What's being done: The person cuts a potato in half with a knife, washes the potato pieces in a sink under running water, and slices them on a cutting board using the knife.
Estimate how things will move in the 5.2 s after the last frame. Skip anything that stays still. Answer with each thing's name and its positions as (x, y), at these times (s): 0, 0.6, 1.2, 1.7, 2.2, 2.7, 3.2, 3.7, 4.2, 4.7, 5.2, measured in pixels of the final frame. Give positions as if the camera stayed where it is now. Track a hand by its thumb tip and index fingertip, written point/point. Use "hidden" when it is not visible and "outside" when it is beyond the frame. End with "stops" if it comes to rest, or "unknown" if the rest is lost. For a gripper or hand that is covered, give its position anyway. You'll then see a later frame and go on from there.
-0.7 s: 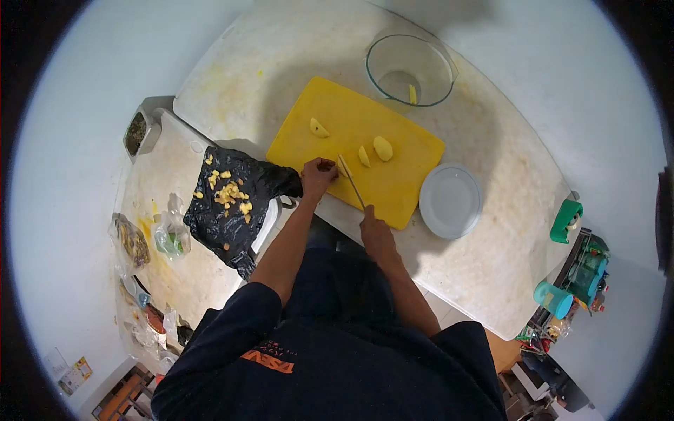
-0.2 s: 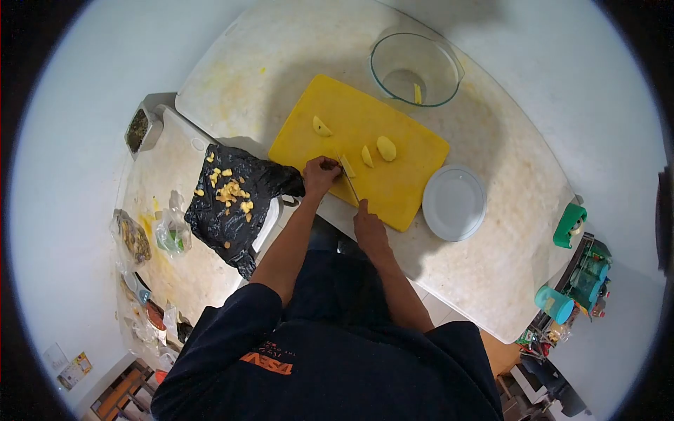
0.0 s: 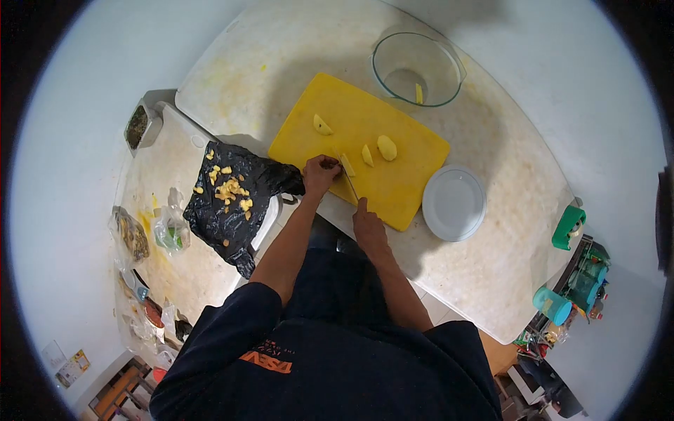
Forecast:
peeled potato slice: (338, 169) (339, 168) (338, 165) (339, 170) (349, 184) stops
left hand: (338, 168)/(334, 164) (339, 168)/(334, 163) (342, 161)/(331, 167) (337, 155)/(330, 164) (342, 163)/(336, 163) stops
right hand: (358, 215)/(364, 205) (358, 215)/(364, 200) (359, 215)/(365, 199) (361, 220)/(369, 205) (368, 211)/(373, 205) (378, 216)/(384, 214) (377, 217)/(382, 215) stops

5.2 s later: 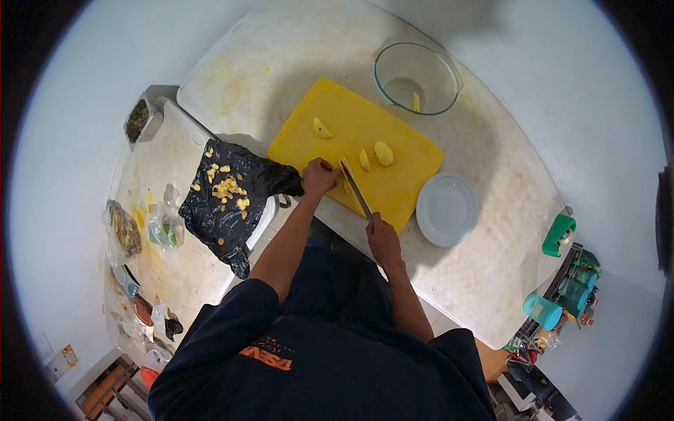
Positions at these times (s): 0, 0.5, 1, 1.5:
kitchen knife: (359, 195) (359, 192) (365, 191) (370, 212)
right hand: (370, 224)/(374, 222) (369, 222)/(374, 220) (373, 220)/(378, 218) (381, 235)/(386, 236)

